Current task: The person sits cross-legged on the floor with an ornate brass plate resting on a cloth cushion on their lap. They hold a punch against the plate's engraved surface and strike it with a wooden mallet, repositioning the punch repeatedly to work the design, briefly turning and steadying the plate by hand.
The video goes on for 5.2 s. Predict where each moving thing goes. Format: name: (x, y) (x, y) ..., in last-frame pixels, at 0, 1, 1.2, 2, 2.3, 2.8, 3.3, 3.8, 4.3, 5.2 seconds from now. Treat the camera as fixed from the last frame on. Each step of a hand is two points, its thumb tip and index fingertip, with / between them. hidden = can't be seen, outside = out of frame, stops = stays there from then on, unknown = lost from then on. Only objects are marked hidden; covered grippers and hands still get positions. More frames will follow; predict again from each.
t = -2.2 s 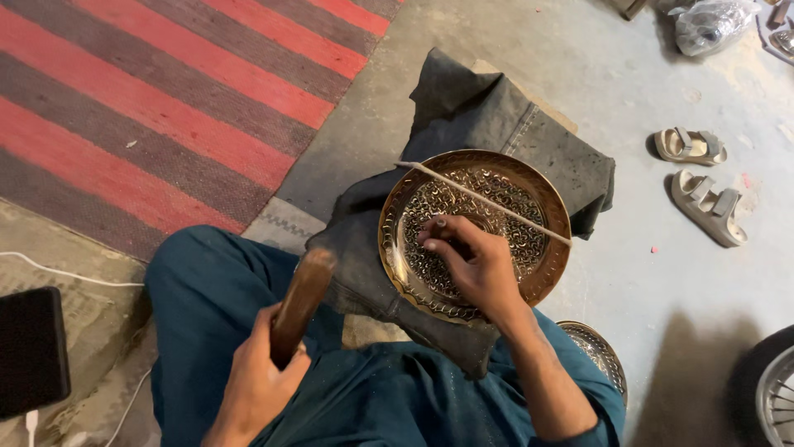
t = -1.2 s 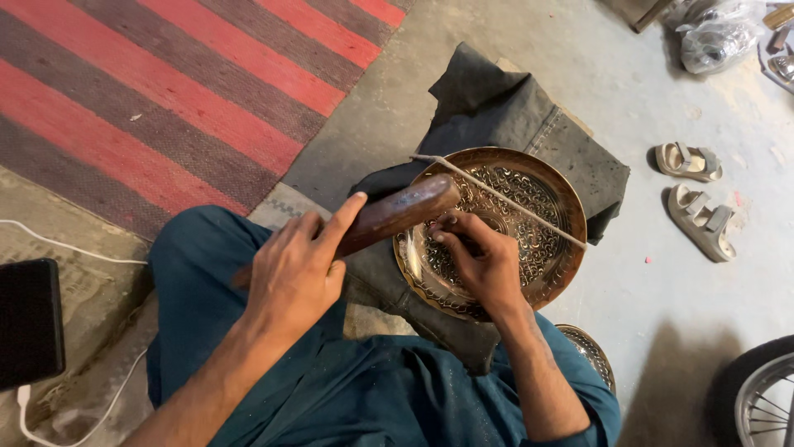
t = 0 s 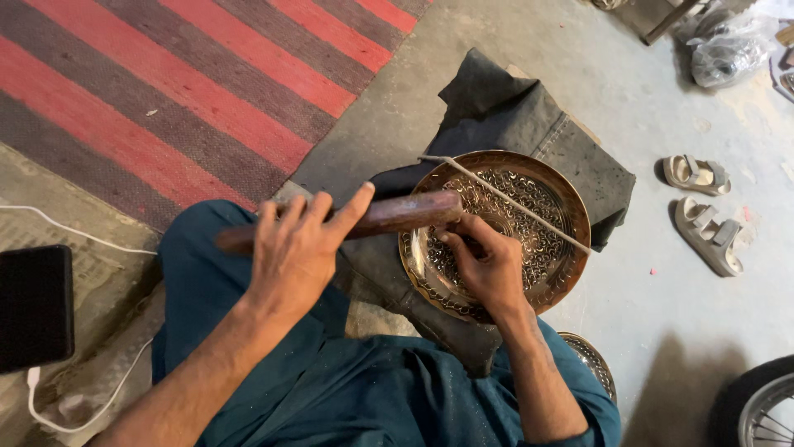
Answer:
wooden mallet stick: (341, 223) (352, 225) (357, 231) (359, 227) (363, 225) (359, 218) (348, 220) (356, 221) (362, 240) (361, 256)
small metal punch: (452, 226) (459, 225) (457, 231) (458, 228) (457, 230) (457, 231) (456, 232) (456, 234) (462, 235) (479, 237)
left hand: (328, 230)/(368, 184) (347, 232)/(372, 186) (350, 244)/(372, 190) (351, 238)/(371, 191) (353, 244)/(366, 191) (355, 244)/(360, 192) (355, 250)/(359, 194) (356, 249)/(360, 197) (349, 257)/(368, 205) (353, 296)/(348, 235)
right hand: (445, 237)/(447, 217) (454, 242)/(453, 218) (453, 242)/(453, 225) (456, 243)/(454, 218) (455, 245)/(456, 221) (455, 246)/(456, 223) (455, 247)/(457, 222) (456, 250)/(456, 226) (457, 251)/(457, 225) (468, 251)/(473, 230)

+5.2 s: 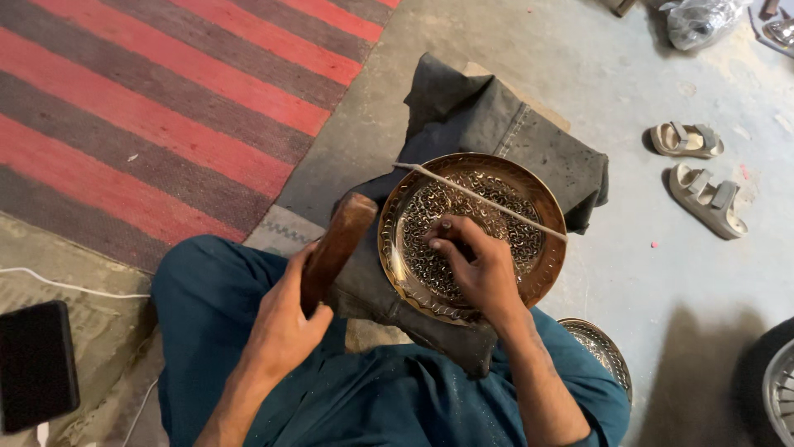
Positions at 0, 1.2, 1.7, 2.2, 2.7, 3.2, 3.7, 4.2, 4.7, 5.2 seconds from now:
wooden mallet stick: (329, 261) (343, 246) (356, 239) (354, 245) (355, 245) (354, 247) (356, 243) (356, 242) (362, 237) (367, 249)
small metal punch: (444, 227) (449, 237) (448, 233) (449, 232) (451, 233) (451, 236) (452, 233) (453, 228) (458, 229) (463, 231)
left hand: (326, 301)/(313, 241) (333, 257)/(356, 205) (341, 262)/(356, 203) (342, 266)/(360, 207) (345, 264)/(357, 205) (345, 265)/(364, 208) (350, 261)/(363, 205) (351, 259)/(363, 205) (353, 264)/(364, 207) (360, 270)/(365, 210)
right hand: (434, 243)/(437, 221) (441, 247)/(441, 227) (443, 246)/(443, 224) (446, 248)/(445, 221) (448, 247)/(446, 224) (450, 248)/(445, 226) (454, 247)/(448, 228) (455, 247)/(452, 223) (460, 244)/(458, 219) (463, 245)/(457, 222)

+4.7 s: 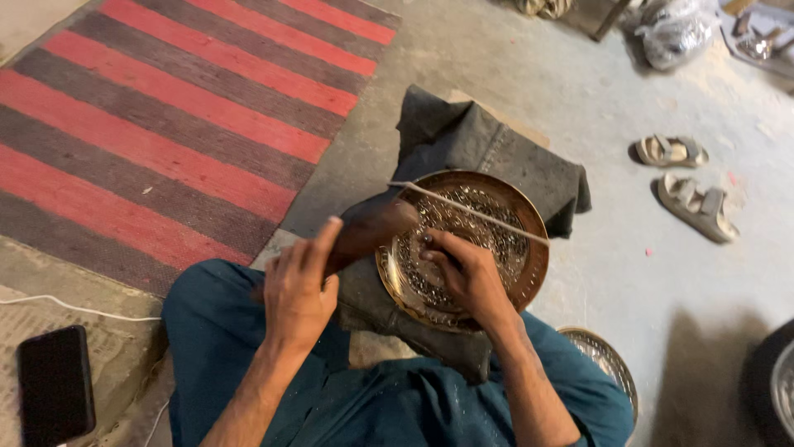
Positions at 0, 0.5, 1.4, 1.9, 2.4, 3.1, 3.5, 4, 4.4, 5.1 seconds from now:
wooden mallet stick: (340, 251) (344, 261) (354, 266) (351, 259) (342, 274) (341, 260) (310, 265) (343, 277) (347, 267) (351, 247)
small metal punch: (428, 241) (432, 243) (439, 241) (433, 248) (432, 252) (430, 247) (465, 234) (438, 246) stops
left hand: (334, 277)/(339, 223) (340, 281)/(339, 225) (356, 313)/(340, 257) (346, 304)/(334, 238) (342, 295)/(343, 235) (334, 285)/(337, 231) (319, 306)/(302, 260) (352, 323)/(339, 277) (327, 312)/(327, 244) (332, 262)/(357, 211)
right hand: (431, 254)/(427, 231) (433, 255)/(426, 234) (438, 254)/(433, 233) (434, 260)/(429, 240) (431, 262)/(426, 243) (433, 261)/(425, 237) (456, 245)/(455, 229) (430, 260)/(430, 241) (431, 259)/(433, 240) (434, 263)/(437, 242)

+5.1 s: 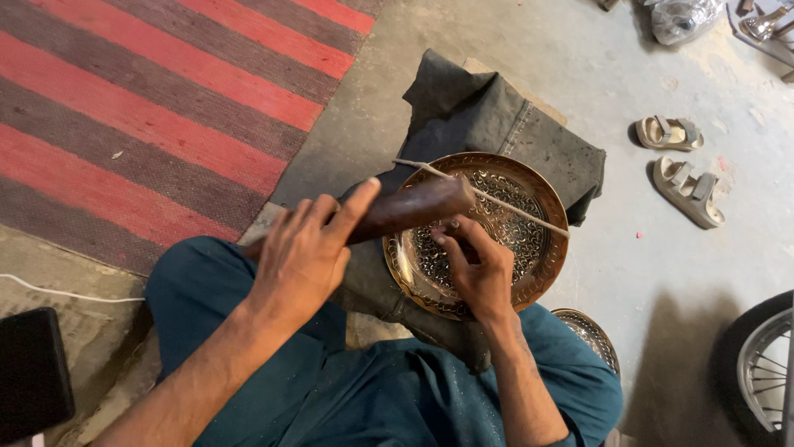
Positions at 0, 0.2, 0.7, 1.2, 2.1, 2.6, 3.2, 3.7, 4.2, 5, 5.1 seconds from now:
wooden mallet stick: (362, 221) (369, 211) (344, 223) (339, 219) (360, 224) (341, 226) (346, 230) (310, 252) (354, 257) (352, 239) (345, 241)
small metal punch: (450, 227) (448, 225) (448, 231) (451, 226) (449, 230) (446, 233) (449, 233) (475, 224) (449, 227) (447, 240) (448, 241)
left hand: (339, 236)/(372, 182) (342, 232)/(371, 181) (336, 229)/(372, 180) (316, 222)/(362, 184) (340, 240)/(366, 185) (331, 233)/(364, 187) (336, 243)/(360, 187) (366, 286)/(347, 242) (346, 309)/(336, 243) (330, 249)/(361, 198) (335, 251)/(363, 195)
right hand: (444, 239)/(449, 218) (444, 238)/(447, 219) (443, 241)/(443, 220) (444, 240)/(448, 214) (442, 242)/(450, 221) (443, 243)/(446, 216) (442, 245)/(444, 222) (462, 237)/(463, 219) (439, 241)/(440, 223) stops

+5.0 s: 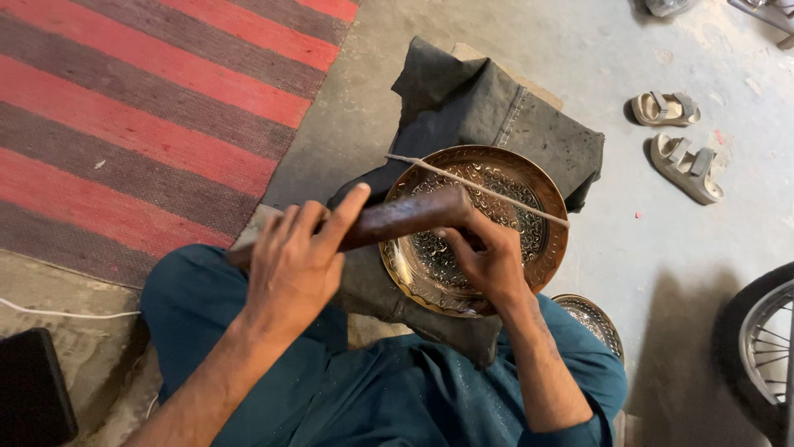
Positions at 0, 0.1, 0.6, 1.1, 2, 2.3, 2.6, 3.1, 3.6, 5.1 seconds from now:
wooden mallet stick: (352, 230) (345, 232) (341, 225) (354, 218) (359, 211) (350, 216) (368, 233) (348, 223) stops
left hand: (330, 242)/(360, 187) (335, 243)/(361, 184) (329, 237)/(361, 185) (331, 232)/(358, 184) (331, 236)/(351, 183) (329, 266)/(329, 198) (340, 283)/(349, 209) (328, 236)/(370, 182) (339, 224)/(384, 182) (341, 240)/(369, 184)

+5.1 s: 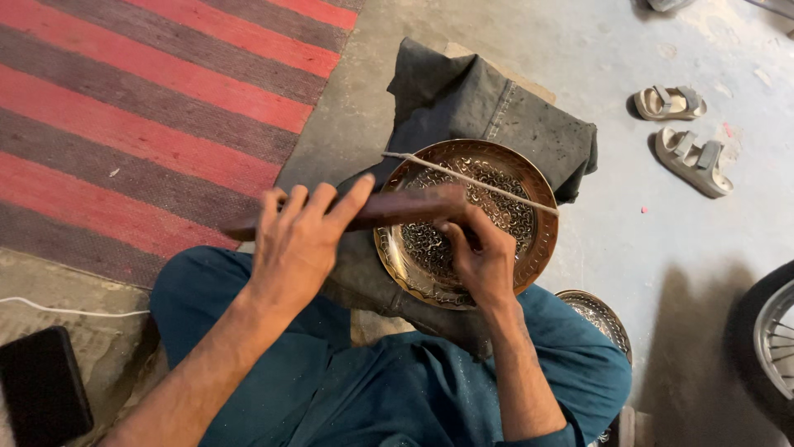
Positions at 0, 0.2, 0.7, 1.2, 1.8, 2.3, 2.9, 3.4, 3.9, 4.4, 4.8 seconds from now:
wooden mallet stick: (345, 214) (360, 201) (360, 200) (354, 211) (355, 214) (349, 230) (348, 233) (348, 231) (347, 239) (299, 242) (266, 348)
small metal punch: (453, 219) (453, 213) (450, 213) (449, 214) (447, 215) (447, 219) (445, 222) (441, 220) (444, 223) (561, 217) (578, 267)
left hand: (338, 228)/(362, 170) (338, 227)/(358, 167) (341, 227)/(350, 169) (339, 233)/(349, 174) (339, 244)/(355, 189) (339, 249)/(355, 193) (338, 251)/(351, 196) (338, 254)/(350, 198) (340, 258)/(347, 199) (303, 286)/(284, 231) (265, 395)/(252, 328)
right hand: (446, 225)/(445, 209) (446, 225)/(449, 205) (444, 227)/(445, 208) (444, 227)/(449, 203) (442, 227)/(444, 208) (444, 229)/(441, 208) (441, 233)/(438, 215) (441, 233)/(437, 213) (440, 235)/(436, 215) (558, 222)/(565, 206) (576, 259)/(579, 250)

